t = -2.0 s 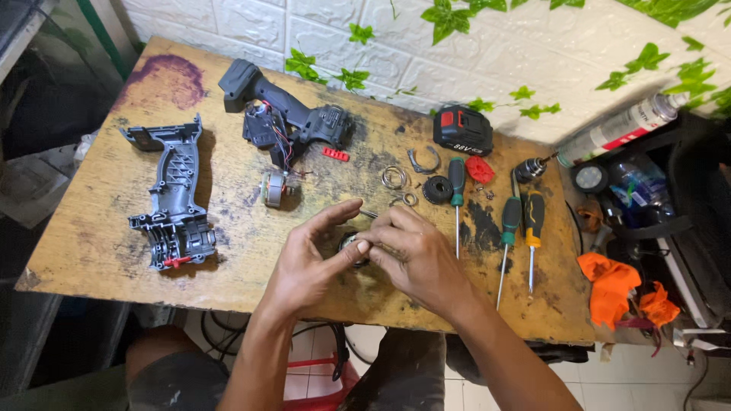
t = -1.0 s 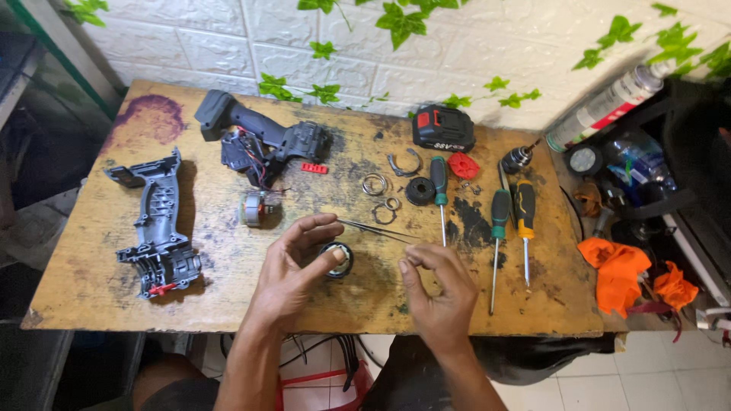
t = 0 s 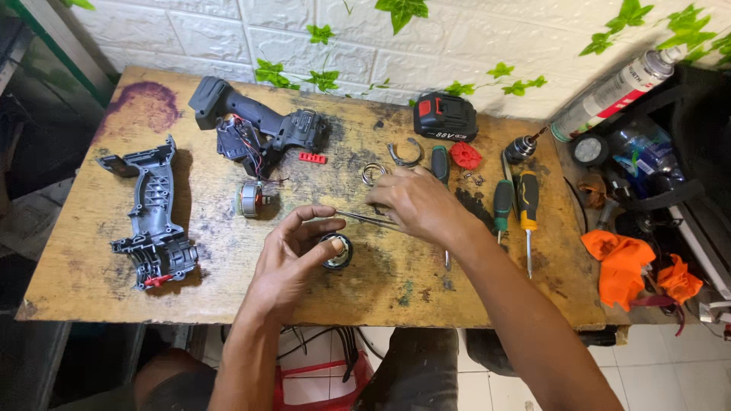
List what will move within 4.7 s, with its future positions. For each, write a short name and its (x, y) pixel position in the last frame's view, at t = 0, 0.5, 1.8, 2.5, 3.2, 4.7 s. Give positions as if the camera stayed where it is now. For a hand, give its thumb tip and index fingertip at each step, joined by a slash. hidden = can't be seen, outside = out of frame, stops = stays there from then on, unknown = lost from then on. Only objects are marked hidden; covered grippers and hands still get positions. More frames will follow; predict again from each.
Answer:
dark notched metal ring: (385, 202) (386, 202) (376, 251) (376, 251) (376, 251) (343, 249)
silver coil spring: (373, 174) (373, 174) (373, 174) (385, 199) (408, 252) hidden
left hand: (343, 244)/(332, 210) (345, 245)/(335, 211) (344, 246)/(337, 215) (344, 245)/(337, 214) (345, 245)/(337, 215) (337, 244)/(336, 240)
right hand: (389, 214)/(368, 202) (386, 199)/(378, 196) (457, 209)/(461, 211) (378, 210)/(377, 196) (393, 259)/(393, 237) (342, 250)/(353, 247)

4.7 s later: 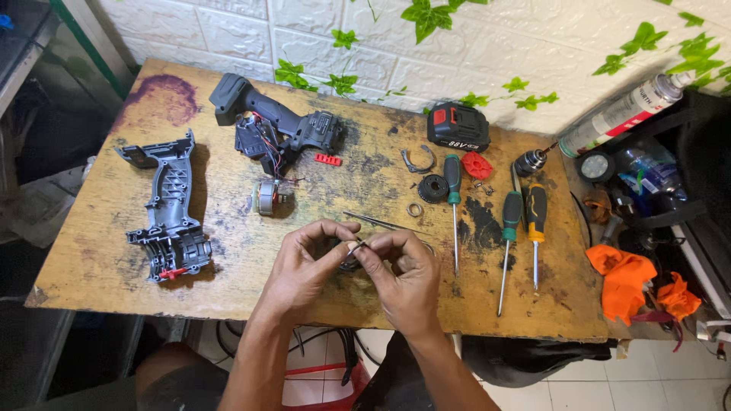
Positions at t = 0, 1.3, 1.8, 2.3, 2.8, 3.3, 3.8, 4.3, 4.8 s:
left hand: (352, 245)/(351, 241) (350, 251)/(355, 247) (353, 281)/(353, 248) (355, 266)/(353, 247) (351, 268)/(348, 253) (351, 268)/(346, 252) (354, 264)/(349, 249) stops
right hand: (360, 252)/(371, 249) (360, 260)/(359, 249) (361, 258)/(361, 249) (360, 257)/(360, 250) (363, 261)/(361, 245) (359, 261)/(360, 243) (363, 265)/(356, 249) (366, 262)/(364, 264) (365, 260)/(366, 268)

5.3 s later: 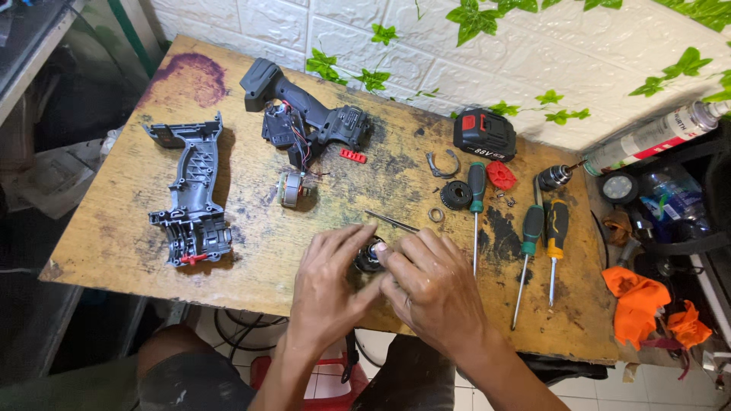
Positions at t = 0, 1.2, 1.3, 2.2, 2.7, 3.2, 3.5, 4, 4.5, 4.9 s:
left hand: (387, 273)/(374, 223) (382, 265)/(373, 224) (381, 262)/(376, 223) (385, 267)/(373, 219) (383, 269)/(370, 230) (378, 256)/(367, 236) (384, 262)/(366, 228) (379, 257)/(370, 233) (381, 270)/(371, 230) (382, 267)/(370, 233)

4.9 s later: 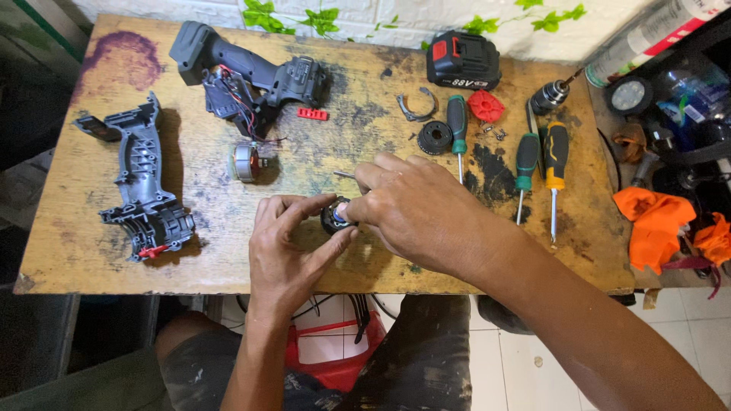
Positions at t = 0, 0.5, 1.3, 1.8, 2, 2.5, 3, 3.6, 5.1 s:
left hand: (352, 231)/(333, 197) (352, 235)/(332, 200) (351, 236)/(337, 205) (360, 233)/(328, 212) (363, 234)/(320, 218) (365, 240)/(322, 218) (337, 241)/(333, 202) (349, 241)/(337, 202) (368, 239)/(323, 217)
right hand: (365, 222)/(362, 221) (370, 226)/(361, 220) (371, 224)/(356, 221) (369, 224)/(362, 221) (363, 227)/(365, 220) (357, 229)/(357, 221) (369, 223)/(362, 218) (375, 223)/(359, 219) (356, 236)/(361, 225)

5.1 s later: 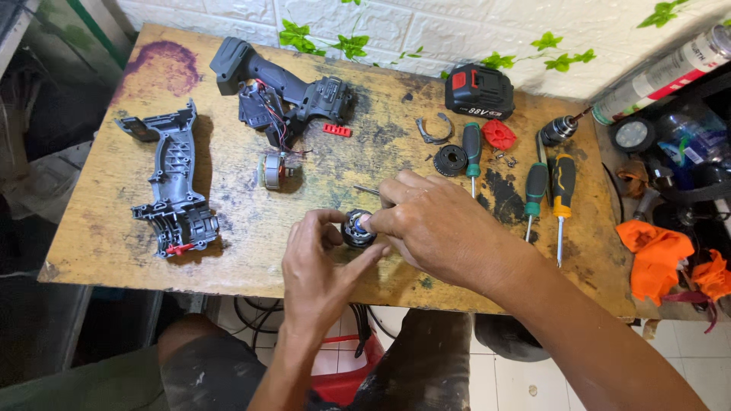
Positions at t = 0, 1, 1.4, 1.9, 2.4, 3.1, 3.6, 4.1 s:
left hand: (387, 248)/(345, 223) (370, 241)/(356, 213) (368, 245)/(357, 212) (372, 243)/(361, 210) (375, 240)/(346, 226) (379, 240)/(344, 206) (366, 247)/(359, 209) (372, 240)/(357, 209)
right hand: (377, 244)/(382, 234) (393, 230)/(380, 230) (391, 231)/(384, 231) (393, 232)/(383, 231) (387, 233)/(382, 231) stops

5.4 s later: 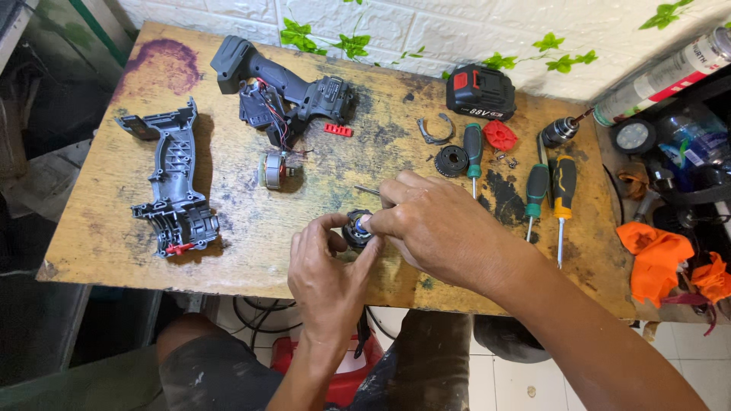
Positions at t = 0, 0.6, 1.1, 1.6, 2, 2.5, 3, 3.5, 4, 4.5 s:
left hand: (378, 237)/(346, 222) (377, 241)/(350, 207) (372, 239)/(359, 210) (374, 237)/(358, 214) (375, 236)/(357, 211) (380, 254)/(358, 190) (368, 251)/(370, 203) (391, 244)/(357, 195) (351, 231)/(345, 207) (350, 224)/(344, 206)
right hand: (384, 235)/(385, 233) (382, 237)/(382, 231) (391, 237)/(386, 232) (392, 234)/(387, 232) (390, 232)/(388, 233) (386, 236)/(379, 227) (393, 233)/(381, 227) (393, 234)/(375, 223) (395, 228)/(373, 220) (397, 225)/(374, 219)

